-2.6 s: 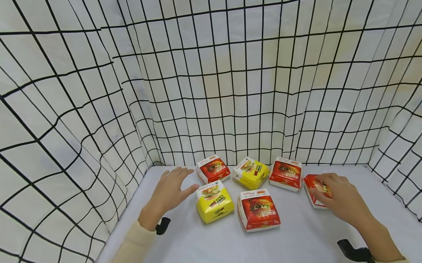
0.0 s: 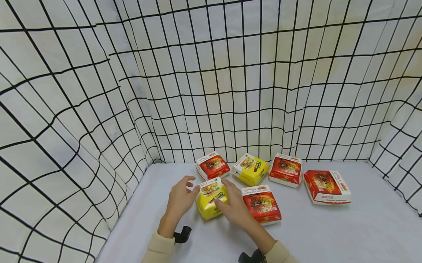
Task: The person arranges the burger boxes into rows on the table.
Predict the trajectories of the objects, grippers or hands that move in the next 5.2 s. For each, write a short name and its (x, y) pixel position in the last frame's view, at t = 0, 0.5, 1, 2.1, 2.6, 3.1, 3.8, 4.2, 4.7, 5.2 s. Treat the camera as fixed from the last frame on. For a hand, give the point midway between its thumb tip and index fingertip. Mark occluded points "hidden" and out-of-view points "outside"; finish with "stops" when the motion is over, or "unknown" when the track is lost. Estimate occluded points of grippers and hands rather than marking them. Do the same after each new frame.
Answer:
yellow and white burger box: (212, 198) (212, 198) (211, 198) (207, 201) (205, 201) stops
left hand: (189, 182) (190, 186) (192, 188) (191, 190) (188, 188) (189, 192) (189, 193) (188, 193) (184, 188) (181, 192)
right hand: (210, 188) (213, 191) (213, 191) (210, 197) (209, 197) (211, 194) (209, 195) stops

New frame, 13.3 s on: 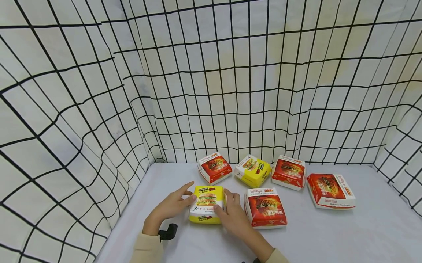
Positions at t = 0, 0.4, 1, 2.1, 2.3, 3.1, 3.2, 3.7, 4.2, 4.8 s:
left hand: (188, 189) (190, 192) (191, 193) (191, 194) (191, 194) (191, 194) (191, 194) (189, 192) (183, 182) (179, 174)
right hand: (211, 196) (213, 194) (213, 196) (213, 196) (213, 196) (213, 197) (214, 197) (214, 195) (216, 190) (233, 178)

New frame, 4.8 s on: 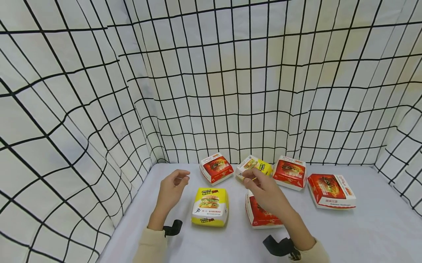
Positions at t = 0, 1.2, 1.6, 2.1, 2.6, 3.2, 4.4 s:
left hand: (182, 174) (194, 158) (197, 159) (200, 162) (200, 165) stops
right hand: (234, 178) (220, 164) (221, 167) (221, 168) (220, 171) (220, 170) (217, 174)

